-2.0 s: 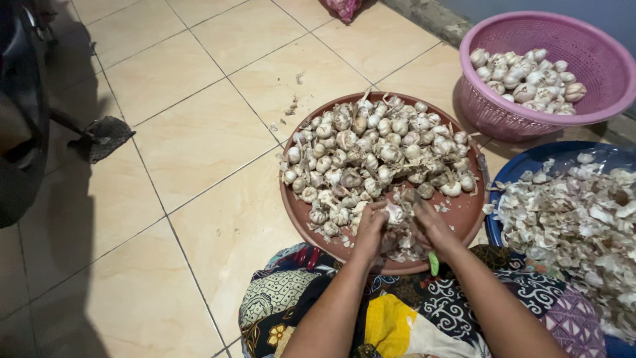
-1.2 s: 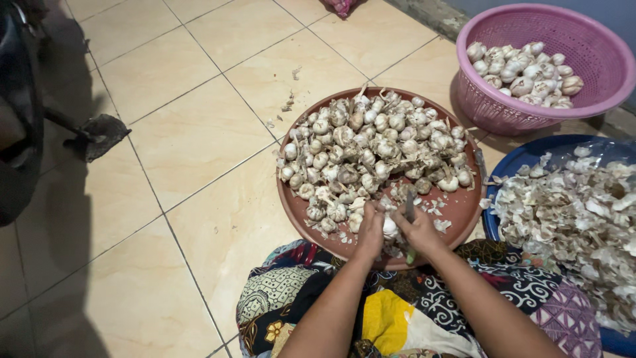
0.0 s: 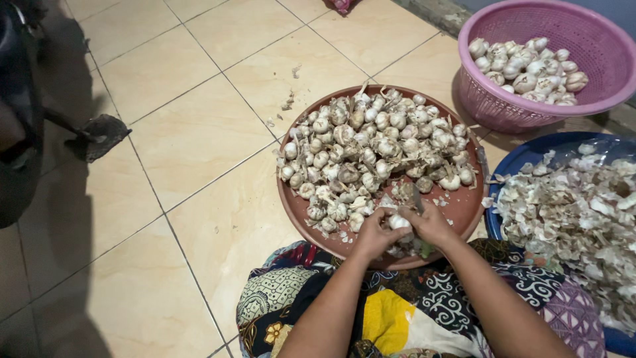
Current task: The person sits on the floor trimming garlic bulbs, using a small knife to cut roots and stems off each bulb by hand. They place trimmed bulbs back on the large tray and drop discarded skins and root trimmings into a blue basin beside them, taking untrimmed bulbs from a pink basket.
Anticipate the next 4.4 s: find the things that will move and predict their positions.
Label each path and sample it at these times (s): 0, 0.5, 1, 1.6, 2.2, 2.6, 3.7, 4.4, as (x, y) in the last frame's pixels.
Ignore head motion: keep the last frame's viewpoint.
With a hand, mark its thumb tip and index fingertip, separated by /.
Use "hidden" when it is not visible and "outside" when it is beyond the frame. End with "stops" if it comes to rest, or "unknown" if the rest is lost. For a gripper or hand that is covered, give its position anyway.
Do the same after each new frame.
small green-handled knife: (420, 217) (420, 218) (418, 217) (412, 224) (416, 223) (494, 171) (422, 219) (421, 210)
white garlic bulb: (399, 224) (397, 222) (391, 216) (388, 224) (385, 217) (485, 133) hidden hidden
left hand: (408, 232)/(396, 215) (405, 235)/(391, 206) (389, 213)/(390, 212) (379, 207)/(390, 214) (368, 205)/(379, 205) (382, 206)/(388, 210) (391, 212)/(386, 200) (393, 211)/(390, 202)
right hand: (401, 212)/(400, 214) (401, 209)/(401, 201) (400, 219)/(402, 212) (397, 217)/(400, 210) (398, 222)/(403, 199) (490, 139)/(473, 148) (407, 201)/(405, 213) (403, 206)/(404, 197)

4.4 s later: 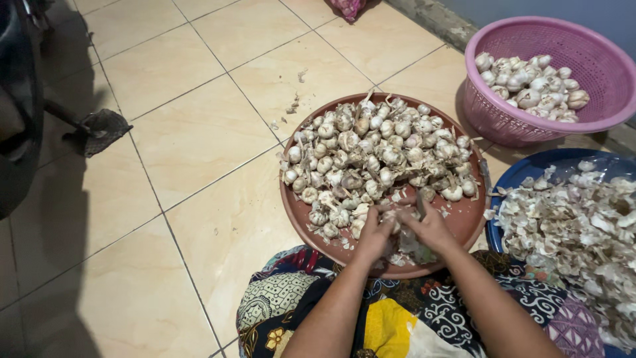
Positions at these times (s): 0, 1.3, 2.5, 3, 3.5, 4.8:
small green-handled knife: (421, 219) (421, 246) (427, 229) (422, 227) (416, 228) (431, 227)
white garlic bulb: (392, 218) (407, 234) (393, 221) (390, 229) (392, 235) (398, 227)
left hand: (393, 219)/(390, 210) (418, 240)/(408, 224) (388, 213)/(391, 215) (382, 217)/(386, 217) (389, 214)/(393, 217) (405, 233)/(392, 217)
right hand: (404, 214)/(404, 205) (419, 206)/(409, 213) (404, 223)/(404, 212) (401, 221)/(402, 214) (395, 225)/(396, 220) (413, 214)/(413, 212)

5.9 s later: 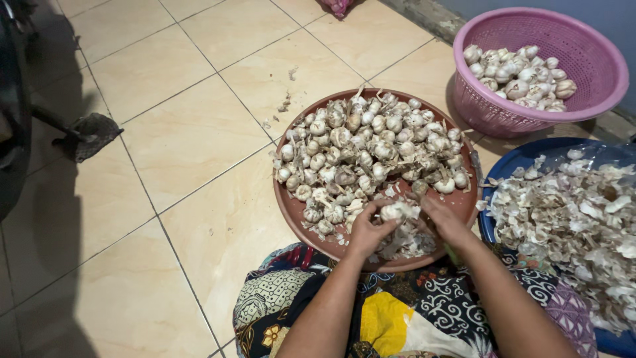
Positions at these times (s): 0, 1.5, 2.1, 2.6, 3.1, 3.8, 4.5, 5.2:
small green-handled knife: (442, 237) (481, 181) (429, 228) (394, 233) hidden hidden hidden (402, 232)
white garlic bulb: (393, 212) (467, 142) (525, 71) stops
garlic bulb with a brown patch: hidden hidden (350, 211) (354, 206) (373, 216) (376, 211) (378, 219) (381, 213)
left hand: (399, 221)/(393, 201) (370, 202)/(371, 212) (359, 203)/(355, 202) (342, 198)/(338, 196) (369, 204)/(370, 204) (372, 196)/(370, 199) (369, 206)/(380, 217) (385, 213)/(374, 204)
right hand: (422, 201)/(409, 198) (470, 157)/(462, 160) (397, 232)/(400, 219) (356, 236)/(355, 217) (375, 213)/(380, 204) (394, 201)/(396, 189) (387, 213)/(385, 205) (397, 200)/(386, 206)

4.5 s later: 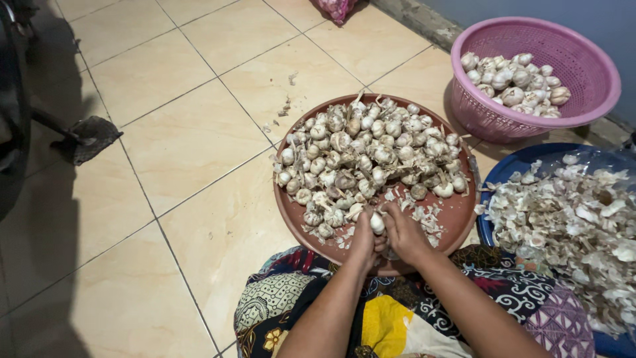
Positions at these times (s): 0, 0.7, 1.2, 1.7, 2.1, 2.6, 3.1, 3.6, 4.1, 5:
small green-handled knife: hidden (401, 236) (413, 242) (402, 225) (402, 227) (418, 220) (405, 221) (411, 219) (434, 237) hidden
garlic bulb with a brown patch: (378, 223) (380, 217) (385, 214) (385, 213) (379, 219) (381, 209) (384, 217) (393, 221) (390, 217) (386, 216)
left hand: (368, 209)/(379, 221) (385, 217)/(373, 207) (379, 211)/(381, 207) (376, 210)/(374, 212) (364, 204)/(369, 202) (383, 207)/(382, 203) (375, 207)/(377, 206) (399, 233)/(378, 207) (400, 226)/(386, 211) (380, 211)/(381, 204)
right hand: (386, 217)/(384, 209) (396, 204)/(385, 210) (403, 197)/(395, 205) (382, 222)/(383, 215) (385, 215)/(386, 209) (399, 206)/(400, 195) (388, 215)/(387, 208) (392, 222)/(396, 207) (415, 203)/(418, 199) (407, 225)/(396, 207)

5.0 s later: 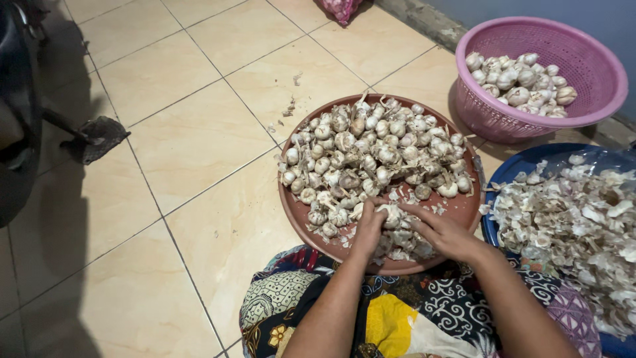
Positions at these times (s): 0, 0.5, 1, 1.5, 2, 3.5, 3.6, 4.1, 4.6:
small green-handled knife: hidden hidden (411, 248) (407, 225) hidden (404, 226) (403, 229) hidden hidden
garlic bulb with a brown patch: (390, 216) (388, 220) (383, 216) (392, 221) (387, 221) (392, 225) (394, 226) (387, 224) (390, 229)
left hand: (384, 211)/(385, 204) (381, 209)/(383, 209) (371, 209)/(379, 204) (380, 209)/(379, 201) (371, 204)/(383, 211) (382, 211)/(386, 208) (385, 213)/(386, 208) (373, 208)/(382, 215) (379, 206)/(389, 218)
right hand: (412, 224)/(400, 207) (404, 229)/(395, 211) (400, 221)/(390, 208) (393, 228)/(397, 216) (404, 223)/(398, 212) (397, 235)/(398, 222) (398, 235)/(399, 222) (397, 231)/(396, 220) (397, 234)/(389, 223)

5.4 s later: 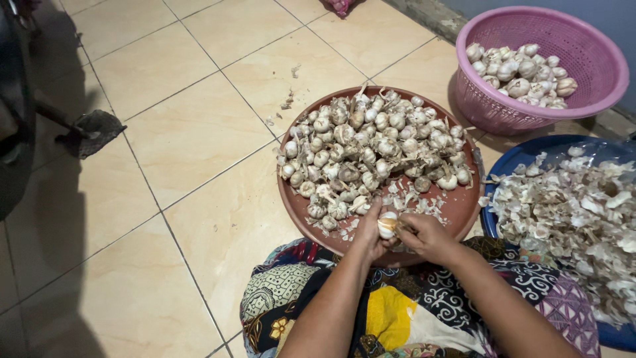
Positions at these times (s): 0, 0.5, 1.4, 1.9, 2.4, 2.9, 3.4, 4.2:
small green-handled knife: (406, 228) hidden hidden hidden hidden hidden hidden (447, 212)
garlic bulb with a brown patch: (388, 225) (392, 218) (386, 216) (388, 213) (383, 213) (384, 210) (391, 213) hidden
left hand: (377, 198)/(393, 213) (389, 198)/(389, 200) (375, 191)/(377, 186) (382, 195)/(384, 200) (366, 199)/(377, 200) (376, 199)/(381, 198) (380, 202)/(386, 197) (378, 199)/(372, 198)
right hand: (398, 231)/(398, 230) (529, 194)/(567, 172) (408, 230)/(396, 211) (403, 228)/(394, 211) (395, 218)/(390, 202) (504, 178)/(501, 171) (429, 220)/(440, 192) (427, 185)/(426, 184)

